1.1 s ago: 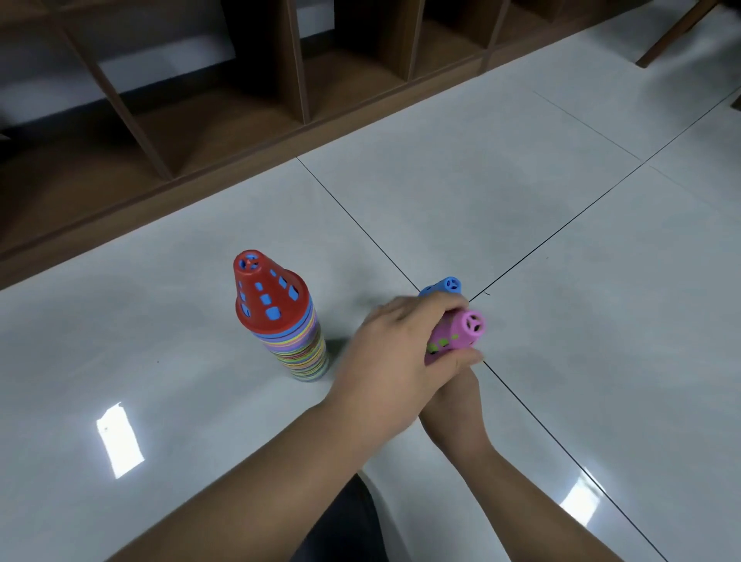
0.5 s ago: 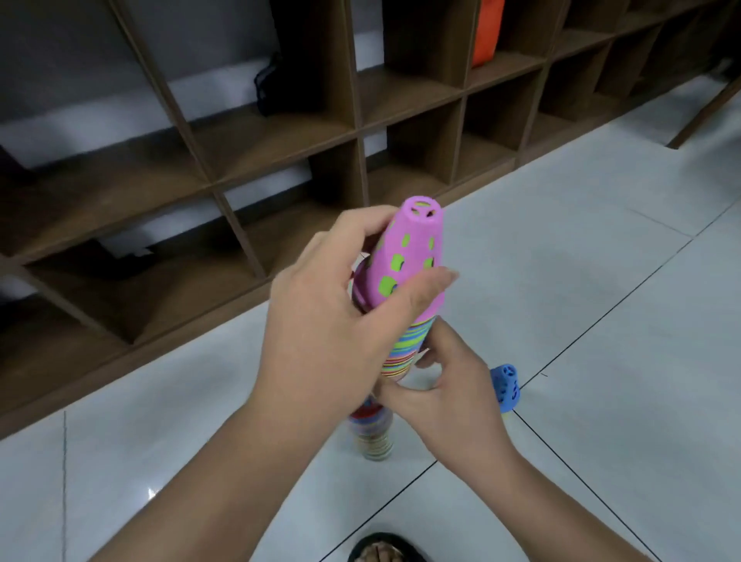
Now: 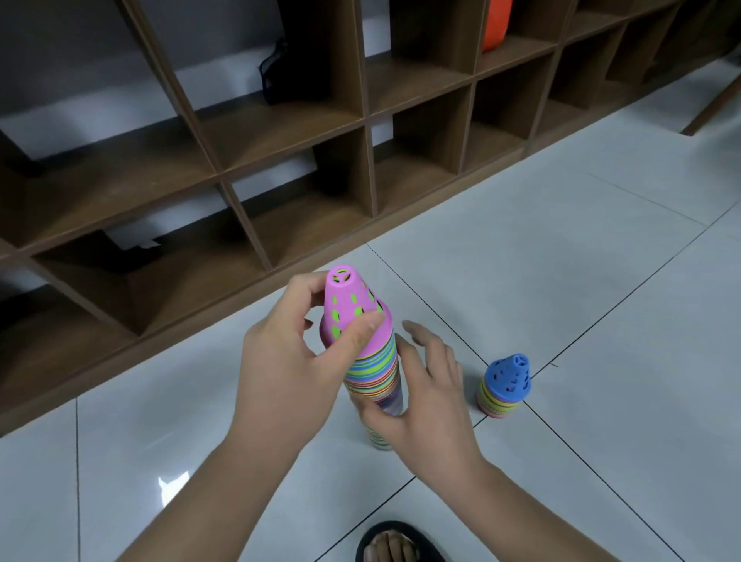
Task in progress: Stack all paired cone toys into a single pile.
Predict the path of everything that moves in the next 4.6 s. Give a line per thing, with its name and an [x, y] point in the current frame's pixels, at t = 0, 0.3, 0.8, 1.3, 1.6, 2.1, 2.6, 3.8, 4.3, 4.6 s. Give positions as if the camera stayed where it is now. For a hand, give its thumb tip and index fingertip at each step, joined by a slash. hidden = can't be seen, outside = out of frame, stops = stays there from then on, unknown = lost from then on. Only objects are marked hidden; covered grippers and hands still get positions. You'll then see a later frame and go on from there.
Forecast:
pink-topped cone stack: [361, 336] [370, 340] [370, 340] [370, 340] [370, 340] [370, 340] [370, 340] [354, 360] [304, 316] [292, 311]
blue-topped cone stack: [504, 386] [504, 386] [504, 386] [529, 395] [512, 392] [528, 363] [528, 96] [310, 256] [222, 231] [205, 233]
tall red-topped cone stack: [386, 413] [386, 413] [386, 413] [386, 413] [386, 413] [386, 413] [386, 413] [377, 424] [361, 386] [355, 378]
left hand: [378, 313]/[352, 289] [428, 309]/[407, 249] [523, 375]/[523, 345] [522, 392]/[538, 362] [496, 385]/[509, 368] [524, 356]/[525, 324] [555, 89]/outside [339, 220]/[294, 168] [213, 189]/[190, 176] [188, 193]/[174, 188]
right hand: [360, 396]/[384, 340] [377, 400]/[405, 346] [492, 432]/[502, 429] [493, 426]/[518, 399] [484, 414]/[506, 389] [480, 390]/[498, 369] [419, 239]/[452, 192] [344, 405]/[381, 355] [360, 437]/[388, 402] [363, 440]/[382, 411]

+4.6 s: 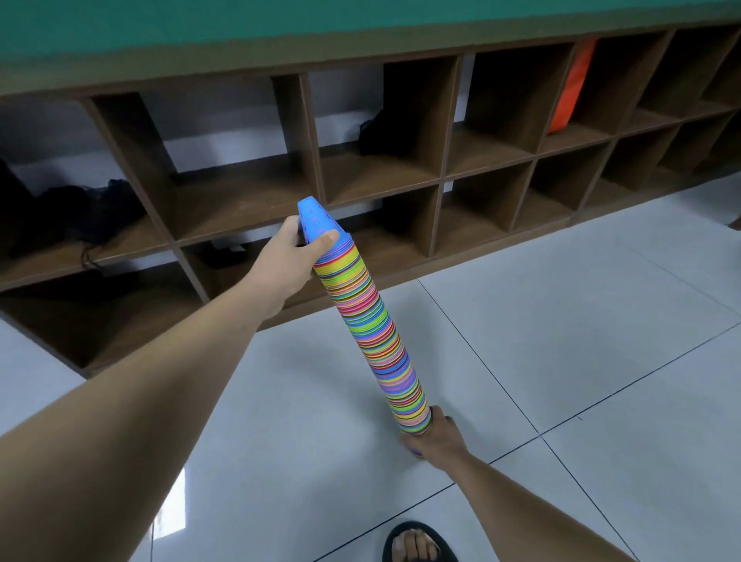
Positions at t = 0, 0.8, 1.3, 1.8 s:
pink-topped cone stack: [370, 324] [314, 254] [220, 137] outside
blue-topped cone stack: [336, 257] [252, 179] outside outside
tall red-topped cone stack: [402, 392] [373, 318] [331, 248] [332, 51]
left hand: [335, 229]/[318, 222] [240, 148]/[227, 150] outside outside
right hand: [405, 444]/[422, 424] [377, 352]/[392, 338] [339, 262]/[363, 258] outside

